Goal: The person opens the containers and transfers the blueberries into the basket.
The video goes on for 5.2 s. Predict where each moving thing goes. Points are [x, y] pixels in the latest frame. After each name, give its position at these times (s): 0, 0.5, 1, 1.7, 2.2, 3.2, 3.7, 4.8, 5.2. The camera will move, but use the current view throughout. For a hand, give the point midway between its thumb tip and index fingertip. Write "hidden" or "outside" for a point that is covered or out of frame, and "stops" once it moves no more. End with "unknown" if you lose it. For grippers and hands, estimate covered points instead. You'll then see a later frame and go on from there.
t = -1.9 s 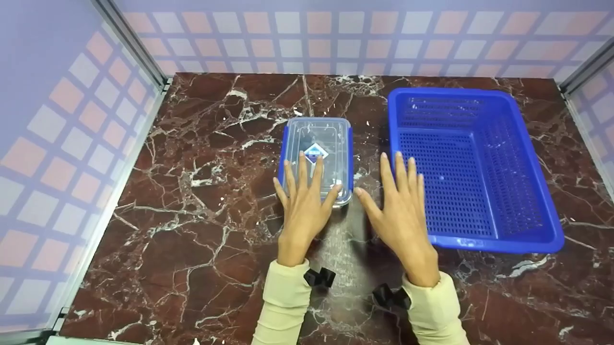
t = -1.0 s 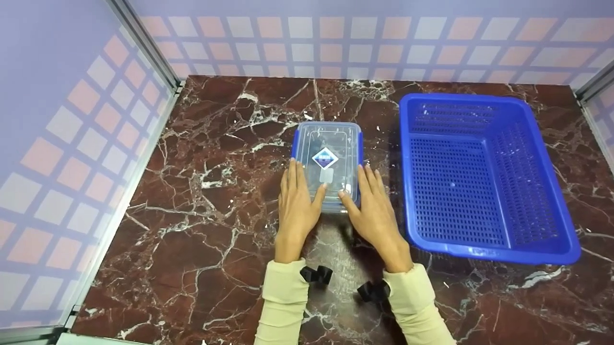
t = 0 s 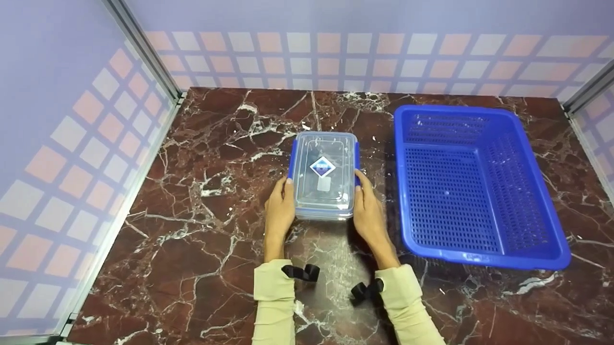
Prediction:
right hand: [353, 174] [355, 174] [360, 178] [361, 178] [362, 179] [362, 184] [357, 183] [353, 179] [345, 178]

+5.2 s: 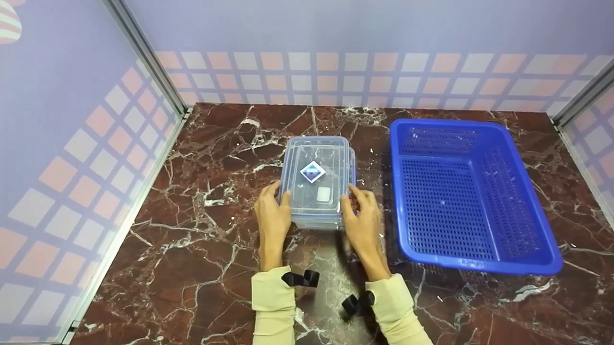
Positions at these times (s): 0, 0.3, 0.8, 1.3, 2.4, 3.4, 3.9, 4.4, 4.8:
clear plastic lid with diamond sticker: [315, 176] [304, 175] [281, 178] [258, 184] [244, 200] [248, 208] stops
left hand: [282, 182] [270, 182] [246, 184] [222, 191] [207, 208] [214, 213] [216, 213] stops
right hand: [343, 187] [331, 187] [304, 192] [280, 201] [262, 218] [264, 226] [267, 226] stops

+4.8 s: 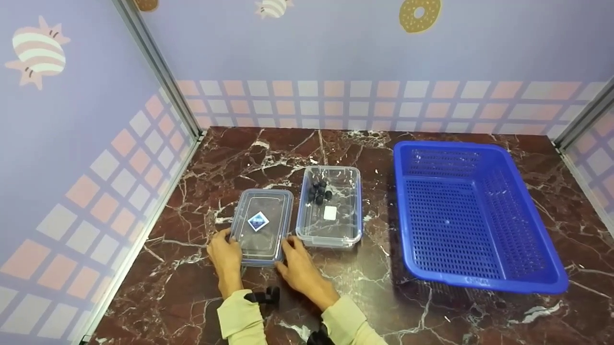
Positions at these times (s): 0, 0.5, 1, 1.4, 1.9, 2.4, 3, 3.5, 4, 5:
blueberry: [329, 196] [329, 196] [329, 196] [329, 196] hidden hidden [326, 195] [326, 194] [327, 195] [333, 169]
left hand: [229, 230] [228, 230] [230, 227] [260, 208] [299, 210] stops
right hand: [277, 245] [277, 246] [268, 235] [285, 209] [310, 189] [324, 181] [324, 186] [325, 188] [325, 189] [330, 162]

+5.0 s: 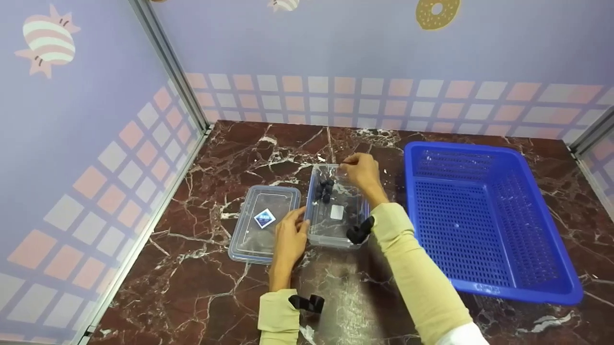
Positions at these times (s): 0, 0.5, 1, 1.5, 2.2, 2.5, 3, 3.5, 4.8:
blueberry: [342, 168] [372, 146] [416, 144] [430, 169] [427, 187] [418, 187] stops
right hand: [340, 161] [370, 139] [411, 137] [424, 163] [425, 182] [427, 178] [420, 146] [377, 139] [324, 184]

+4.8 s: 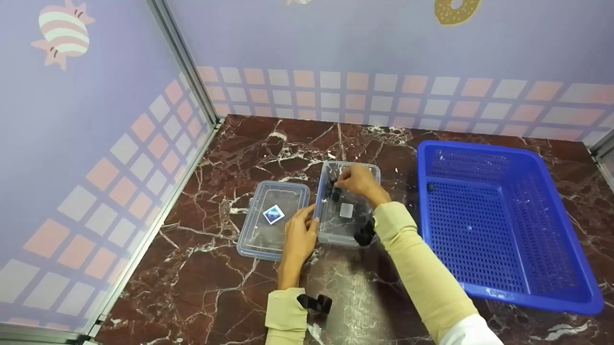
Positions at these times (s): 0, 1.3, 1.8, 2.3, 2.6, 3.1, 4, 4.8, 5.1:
blueberry: [336, 197] [336, 198] [336, 198] [335, 193] [336, 187] [347, 174] [408, 154] [454, 196] [453, 203]
right hand: [334, 181] [334, 192] [333, 192] [333, 188] [334, 182] [345, 168] [404, 149] [448, 190] [448, 195]

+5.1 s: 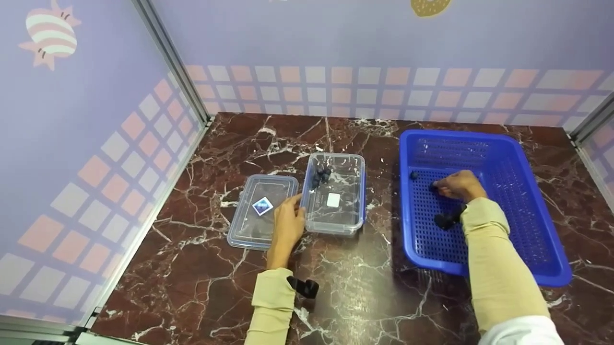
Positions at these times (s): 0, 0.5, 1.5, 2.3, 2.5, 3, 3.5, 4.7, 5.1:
blueberry: hidden hidden hidden [316, 188] [314, 190] [323, 176] [359, 147] [441, 186] [440, 185]
right hand: [430, 181] [432, 166] [326, 164] [312, 184] [311, 186] [321, 172] [355, 143] [439, 179] [441, 171]

